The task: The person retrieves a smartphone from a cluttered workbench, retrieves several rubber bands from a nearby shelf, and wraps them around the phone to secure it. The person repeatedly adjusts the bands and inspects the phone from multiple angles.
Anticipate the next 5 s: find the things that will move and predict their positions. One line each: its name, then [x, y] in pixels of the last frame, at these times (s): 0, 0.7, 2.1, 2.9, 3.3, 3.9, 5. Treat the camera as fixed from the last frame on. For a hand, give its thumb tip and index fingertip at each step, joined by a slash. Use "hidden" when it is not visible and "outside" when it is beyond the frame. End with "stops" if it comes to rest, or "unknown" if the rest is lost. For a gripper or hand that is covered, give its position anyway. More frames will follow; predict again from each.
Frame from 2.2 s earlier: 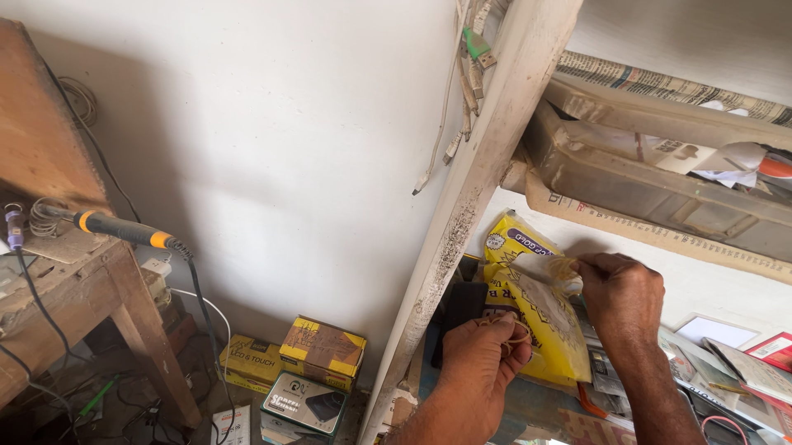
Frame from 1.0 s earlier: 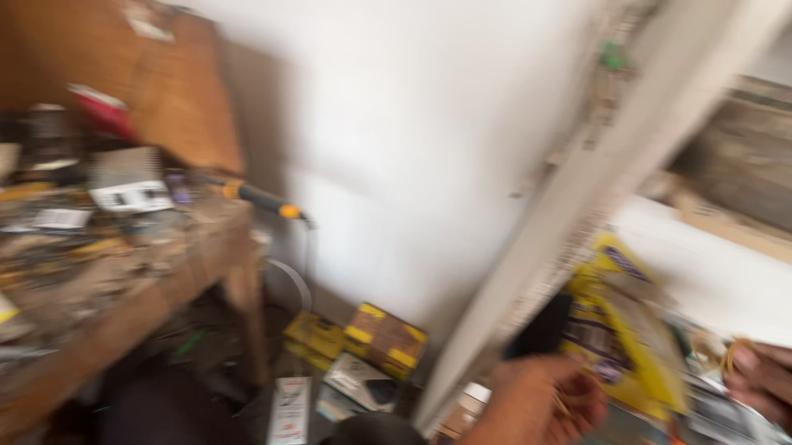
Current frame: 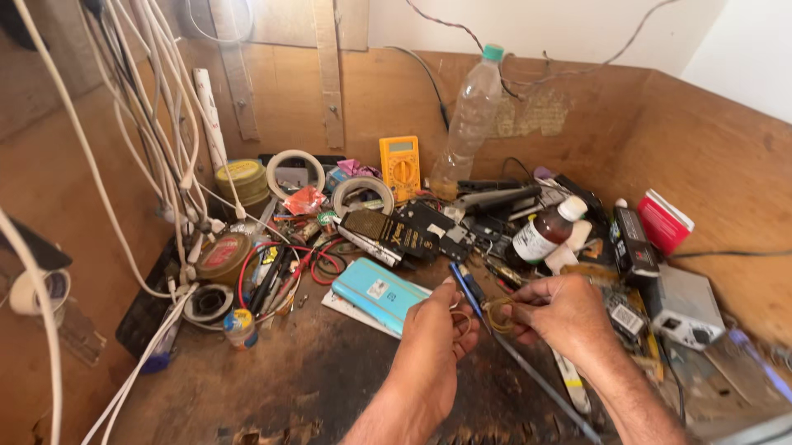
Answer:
bunch of tan rubber bands: [459, 324] [504, 322] stops
single tan rubber band: hidden hidden [491, 308] [493, 303] [495, 303] [479, 319] [501, 298]
left hand: [447, 284]/[468, 300] [488, 265]/[494, 272] [461, 295]/[463, 313] [484, 299]/[483, 309] [474, 302]/[478, 292] [470, 313]/[458, 290] [420, 331]/[437, 276]
right hand: [504, 308]/[511, 307] [523, 283]/[522, 283] [504, 309]/[505, 304] [503, 294]/[497, 296] [510, 304]/[512, 299] [493, 324]/[479, 327] [515, 269]/[481, 274]

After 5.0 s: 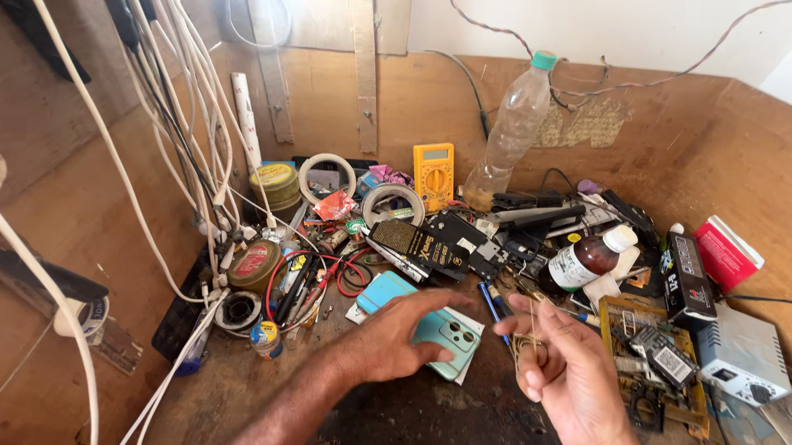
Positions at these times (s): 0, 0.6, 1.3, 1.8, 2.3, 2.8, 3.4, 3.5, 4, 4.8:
turquoise smartphone: [423, 324] [432, 328] [435, 276] [408, 306] [412, 316] [409, 316] [401, 316] [400, 317] [405, 325] [399, 325]
single tan rubber band: [532, 334] [524, 353] [524, 354] hidden hidden hidden hidden hidden hidden hidden
left hand: [444, 360]/[465, 303] [413, 369]/[447, 300] [437, 311]/[434, 248] [354, 259]/[427, 260] [370, 267]/[440, 268] [382, 252]/[449, 271] [372, 257]/[444, 268] [372, 257]/[443, 267] [369, 260]/[452, 277] [387, 247]/[454, 261]
right hand: [551, 306]/[513, 303] [542, 339]/[516, 330] [516, 343]/[501, 336] [460, 332]/[430, 343] [458, 350]/[445, 337] [467, 343]/[473, 326] [444, 335]/[449, 303] [444, 335]/[447, 302] [479, 338]/[474, 320] [466, 363]/[460, 347]

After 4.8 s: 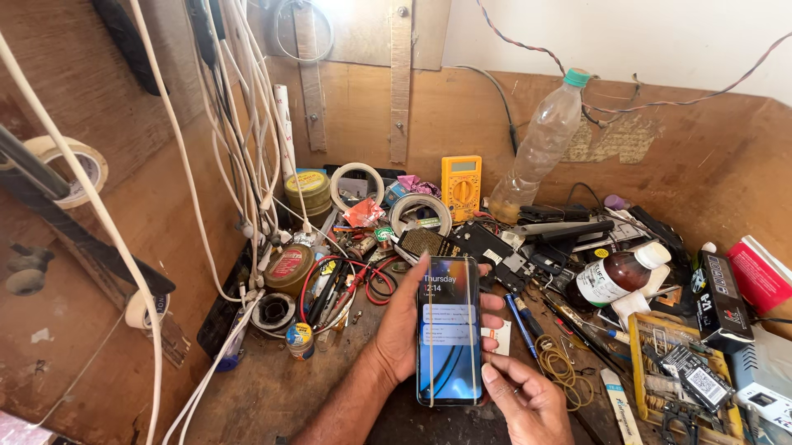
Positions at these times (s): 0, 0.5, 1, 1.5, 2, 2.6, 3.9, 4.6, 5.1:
turquoise smartphone: [448, 331] [454, 349] [451, 354] [460, 375] [451, 364] [481, 389] [476, 374] [493, 375] [536, 408]
single tan rubber band: hidden [509, 314] [515, 309] [521, 303] [503, 310] [539, 386] [558, 338] [550, 363] [553, 421]
left hand: [420, 256]/[486, 271] [451, 269]/[505, 296] [450, 270]/[505, 311] [503, 375]/[515, 371] [494, 350]/[508, 347] [527, 425]/[530, 419] [524, 364]/[547, 365] [551, 408]/[562, 386] outside/[493, 429]
right hand: [491, 374]/[484, 359] [521, 303]/[500, 292] [538, 305]/[522, 312] [540, 280]/[508, 277] [552, 322]/[544, 350] [555, 315]/[564, 339] [632, 385]/[603, 376] [614, 397]/[629, 441] [565, 357]/[563, 374]

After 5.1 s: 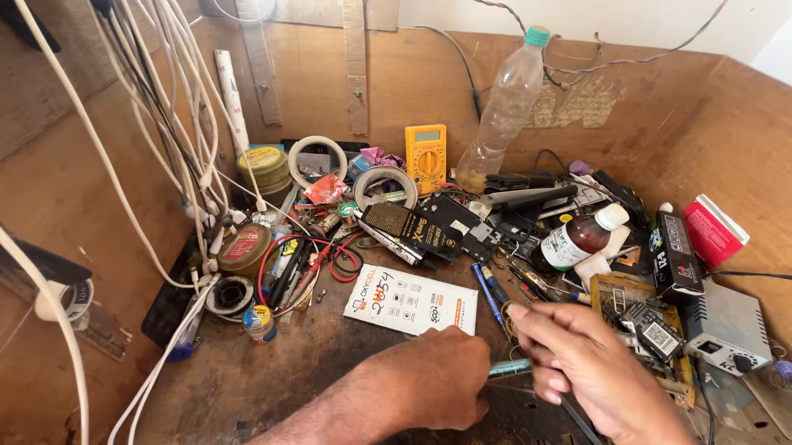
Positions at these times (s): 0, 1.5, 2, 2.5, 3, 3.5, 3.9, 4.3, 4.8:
turquoise smartphone: [497, 370] [444, 370] [455, 363] [461, 308] [458, 283] [444, 278] stops
single tan rubber band: [514, 381] [466, 321] [465, 310] [444, 256] [430, 244] [417, 242] stops
left hand: [474, 413]/[457, 393] [470, 360]/[494, 345] [486, 341]/[502, 328] [400, 241]/[467, 255] [407, 253]/[407, 228] [393, 252]/[399, 231] stops
right hand: [525, 319]/[523, 335] [513, 342]/[519, 312] [522, 327]/[523, 303] [445, 354]/[471, 276] [454, 314]/[481, 258] [441, 303]/[469, 253] [441, 305]/[466, 260] [446, 307]/[466, 263] [443, 307]/[471, 257]

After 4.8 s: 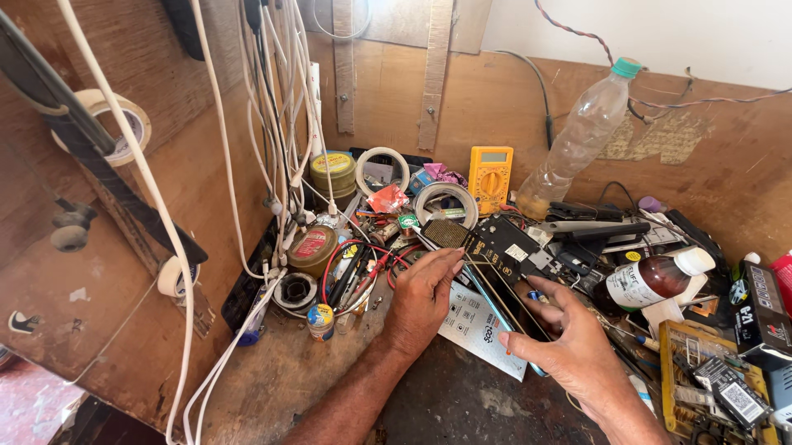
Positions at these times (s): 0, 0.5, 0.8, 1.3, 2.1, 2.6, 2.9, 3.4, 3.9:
left hand: [455, 266]/[462, 250] [451, 270]/[462, 251] [443, 260]/[446, 232] [444, 256]/[467, 242] [441, 286]/[461, 243] [469, 271]/[461, 233] [473, 270]/[473, 243] [467, 270]/[473, 246] [455, 257]/[457, 232]
right hand: [500, 333]/[530, 284] [498, 336]/[533, 285] [498, 343]/[543, 277] [488, 348]/[545, 275] [492, 358]/[538, 286] [513, 353]/[534, 293] [514, 356]/[532, 296] [509, 357]/[535, 298] [500, 360]/[549, 293]

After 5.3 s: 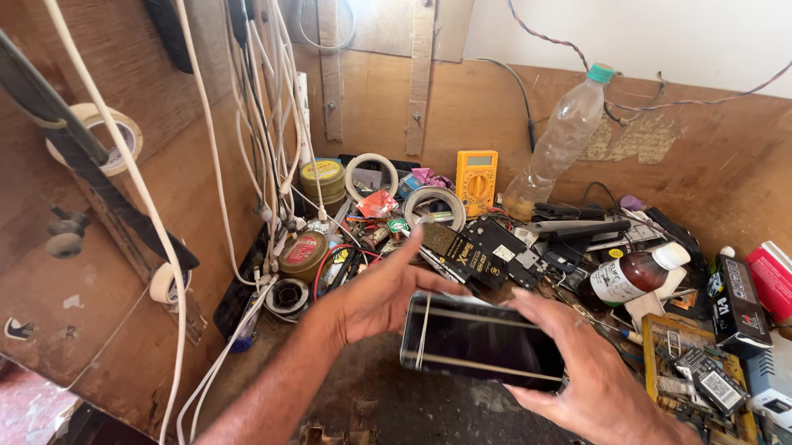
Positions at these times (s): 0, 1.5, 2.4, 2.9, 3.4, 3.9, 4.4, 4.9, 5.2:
turquoise smartphone: [483, 342] [433, 312] [456, 335] [451, 340] [448, 341] [455, 358] [479, 390] [461, 364] [468, 357]
single tan rubber band: [423, 331] [420, 358] [448, 389] [446, 393] [444, 394] [435, 416] [410, 436] [419, 419] [427, 424]
single tan rubber band: hidden hidden [513, 335] [502, 347] [503, 349] [516, 352] [559, 353] [508, 356] [509, 377]
left hand: [417, 228]/[467, 298] [416, 247]/[473, 292] [427, 267]/[507, 310] [430, 277]/[499, 312] [428, 282]/[493, 313] [450, 302]/[508, 345] outside/[482, 410] [484, 393]/[493, 369] [495, 407]/[501, 369]
right hand: [512, 392]/[522, 288] [582, 297]/[596, 283] [519, 331]/[529, 331] [498, 334]/[495, 339] [510, 339]/[509, 343] [543, 338]/[543, 347] [609, 321]/[579, 320] [569, 410]/outside [578, 392]/[595, 430]

